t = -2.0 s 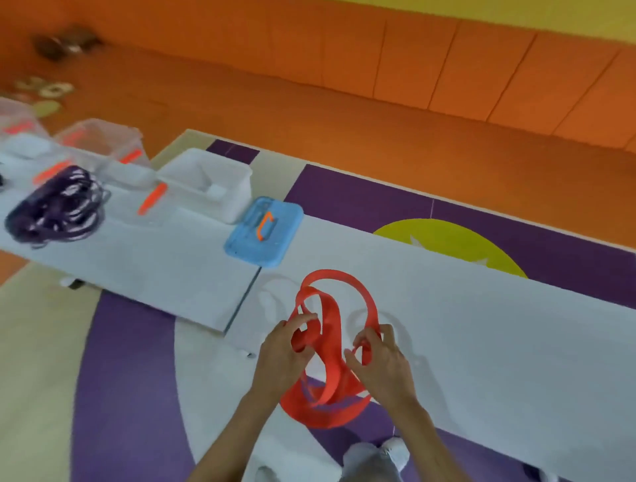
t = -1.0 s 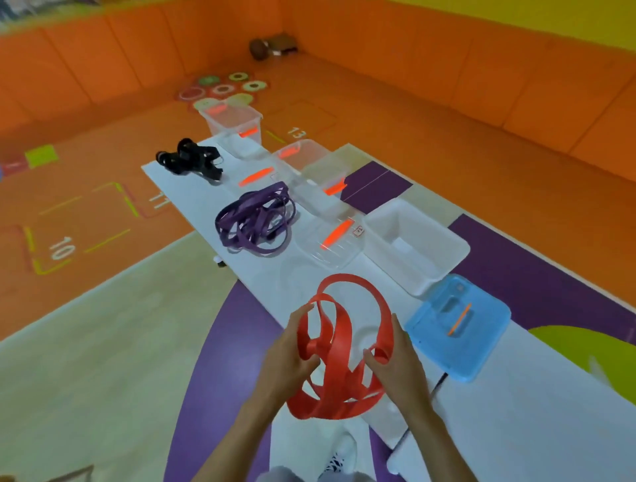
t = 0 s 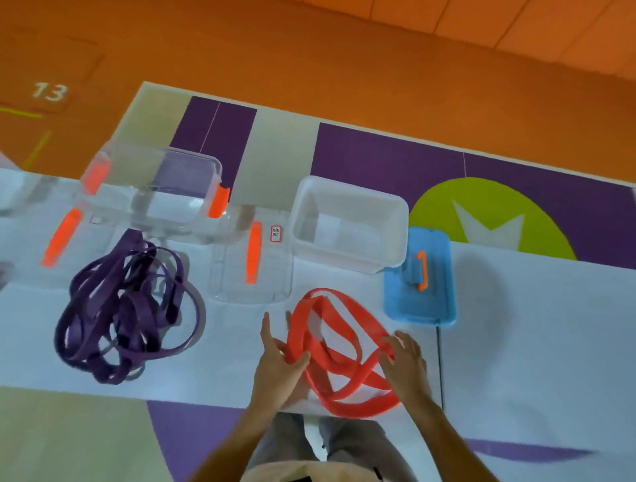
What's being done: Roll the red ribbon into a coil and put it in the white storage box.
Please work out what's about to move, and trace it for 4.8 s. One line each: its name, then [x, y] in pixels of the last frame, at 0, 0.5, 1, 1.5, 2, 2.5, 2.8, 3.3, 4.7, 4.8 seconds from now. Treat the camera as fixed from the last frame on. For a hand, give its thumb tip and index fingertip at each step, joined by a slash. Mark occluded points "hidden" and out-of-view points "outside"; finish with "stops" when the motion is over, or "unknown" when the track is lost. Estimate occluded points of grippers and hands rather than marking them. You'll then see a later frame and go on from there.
red ribbon: [341, 356] [335, 361] [352, 354] [362, 366] [369, 377] [321, 334] [307, 304] [287, 325] [283, 363] [291, 361]
left hand: [311, 347]/[271, 316] [305, 355]/[293, 344] [343, 324]/[335, 326] [359, 314]/[359, 321] [369, 321]/[362, 337] [353, 350]/[340, 314] [323, 335]/[317, 315] [308, 290]/[289, 305] [290, 309]/[279, 305] [305, 326]/[294, 304]
right hand: [382, 353]/[382, 341] [335, 344]/[347, 326] [363, 305]/[353, 321] [358, 346]/[361, 340] [366, 301]/[350, 291] [339, 214]/[320, 208] [406, 186]/[383, 188] [384, 272]/[374, 276] [346, 319]/[342, 319] [346, 285]/[327, 295]

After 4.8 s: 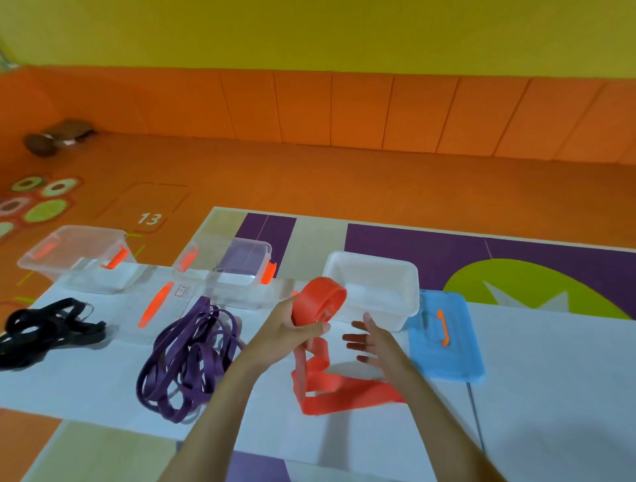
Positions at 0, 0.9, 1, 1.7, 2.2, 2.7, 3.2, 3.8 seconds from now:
red ribbon: [318, 356] [335, 346] [340, 348] [359, 334] [355, 350] [354, 335] [340, 335] [341, 326]
left hand: [327, 325]/[320, 315] [304, 379]/[308, 368] [305, 379]/[307, 368] [377, 333]/[364, 292] [364, 352]/[363, 321] [364, 340]/[354, 311] [362, 329]/[352, 300] [358, 328]/[342, 305]
right hand: [361, 315]/[349, 328] [413, 304]/[387, 320] [403, 307]/[390, 322] [377, 320]/[392, 304] [375, 327]/[379, 327] [371, 325]/[383, 321] [349, 319]/[353, 324] [356, 310]/[361, 320]

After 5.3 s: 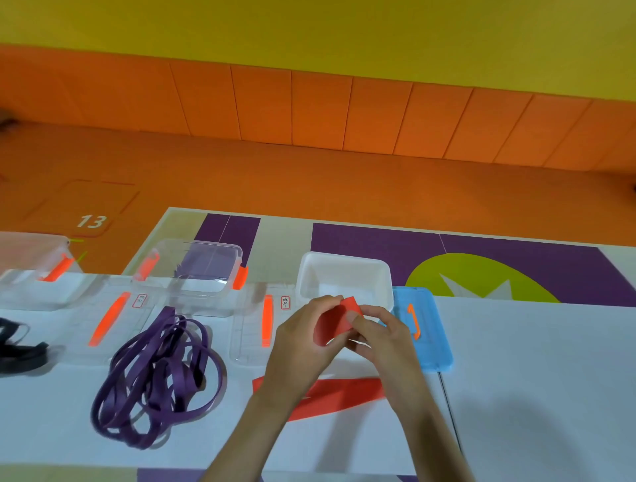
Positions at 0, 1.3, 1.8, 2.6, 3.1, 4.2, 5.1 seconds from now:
red ribbon: [334, 326] [336, 340] [337, 337] [339, 331] [348, 326] [347, 330] [342, 340]
left hand: [354, 330]/[342, 297] [357, 342]/[342, 320] [359, 343]/[341, 311] [354, 338]/[340, 310] [362, 336]/[350, 303] [352, 342]/[340, 308] [353, 341]/[344, 316]
right hand: [348, 314]/[349, 309] [353, 329]/[351, 320] [356, 327]/[354, 328] [353, 322]/[350, 323] [370, 315]/[365, 317] [339, 328]/[371, 310] [356, 343]/[353, 310]

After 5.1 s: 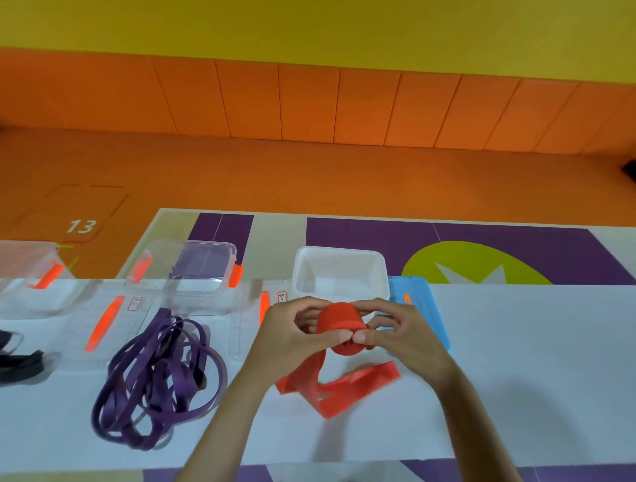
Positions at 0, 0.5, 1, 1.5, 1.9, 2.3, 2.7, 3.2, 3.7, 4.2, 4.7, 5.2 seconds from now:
red ribbon: [339, 331] [339, 309] [357, 225] [356, 146] [354, 146] [367, 151] [381, 222] [387, 239] [387, 235] [374, 245] [364, 239] [366, 239]
left hand: [350, 331]/[340, 307] [330, 304]/[328, 286] [347, 218]/[343, 204] [354, 156]/[337, 134] [344, 147]/[332, 128] [358, 149]/[340, 126] [377, 222]/[361, 185] [377, 239]/[367, 212] [377, 241]/[365, 212] [371, 237]/[359, 212] [352, 236]/[346, 215] [357, 241]/[345, 213]
right hand: [353, 333]/[348, 301] [353, 304]/[350, 294] [374, 230]/[370, 216] [380, 136]/[380, 125] [380, 136]/[371, 130] [396, 151]/[381, 142] [404, 209]/[393, 178] [406, 247]/[410, 228] [402, 246]/[399, 228] [389, 250]/[389, 223] [371, 249]/[364, 235] [376, 246]/[378, 232]

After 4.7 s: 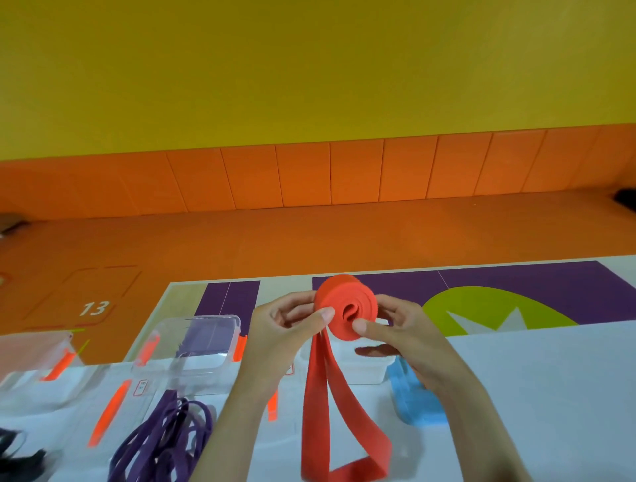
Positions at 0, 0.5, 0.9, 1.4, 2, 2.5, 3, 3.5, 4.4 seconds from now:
red ribbon: [345, 309] [347, 309] [337, 333] [355, 318] [344, 329] [339, 320] [341, 334] [340, 314] [348, 328]
left hand: [331, 309]/[327, 288] [337, 312]/[326, 287] [338, 335]/[326, 310] [341, 353]/[332, 325] [336, 344]/[324, 316] [327, 334]/[319, 312] [333, 337]/[324, 310] [331, 348]/[319, 313] [327, 342]/[320, 309]
right hand: [351, 318]/[347, 304] [357, 315]/[359, 299] [353, 334]/[351, 305] [373, 316]/[367, 306] [358, 329]/[352, 297] [351, 321]/[346, 308] [359, 335]/[352, 310] [350, 327]/[350, 310] [361, 337]/[363, 318]

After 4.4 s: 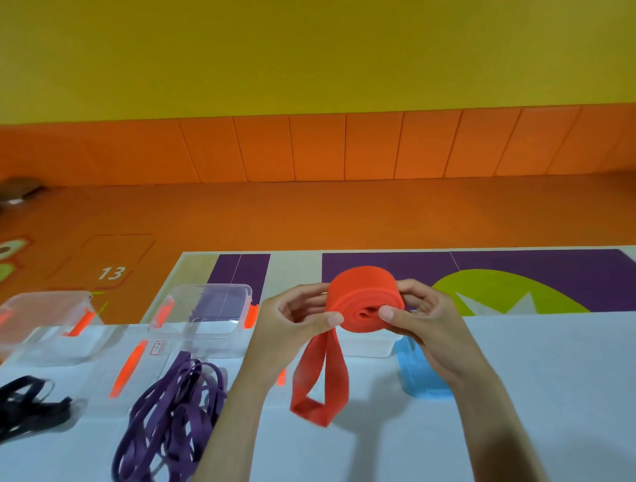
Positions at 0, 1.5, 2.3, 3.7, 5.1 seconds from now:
red ribbon: [364, 300] [350, 339] [360, 330] [376, 329] [356, 348]
left hand: [343, 312]/[336, 279] [343, 344]/[330, 314] [319, 326]/[328, 312] [313, 394]/[298, 383] [351, 349]/[349, 320]
right hand: [378, 310]/[380, 291] [362, 354]/[367, 303] [369, 344]/[381, 321] [379, 307]/[382, 298] [348, 349]/[354, 318]

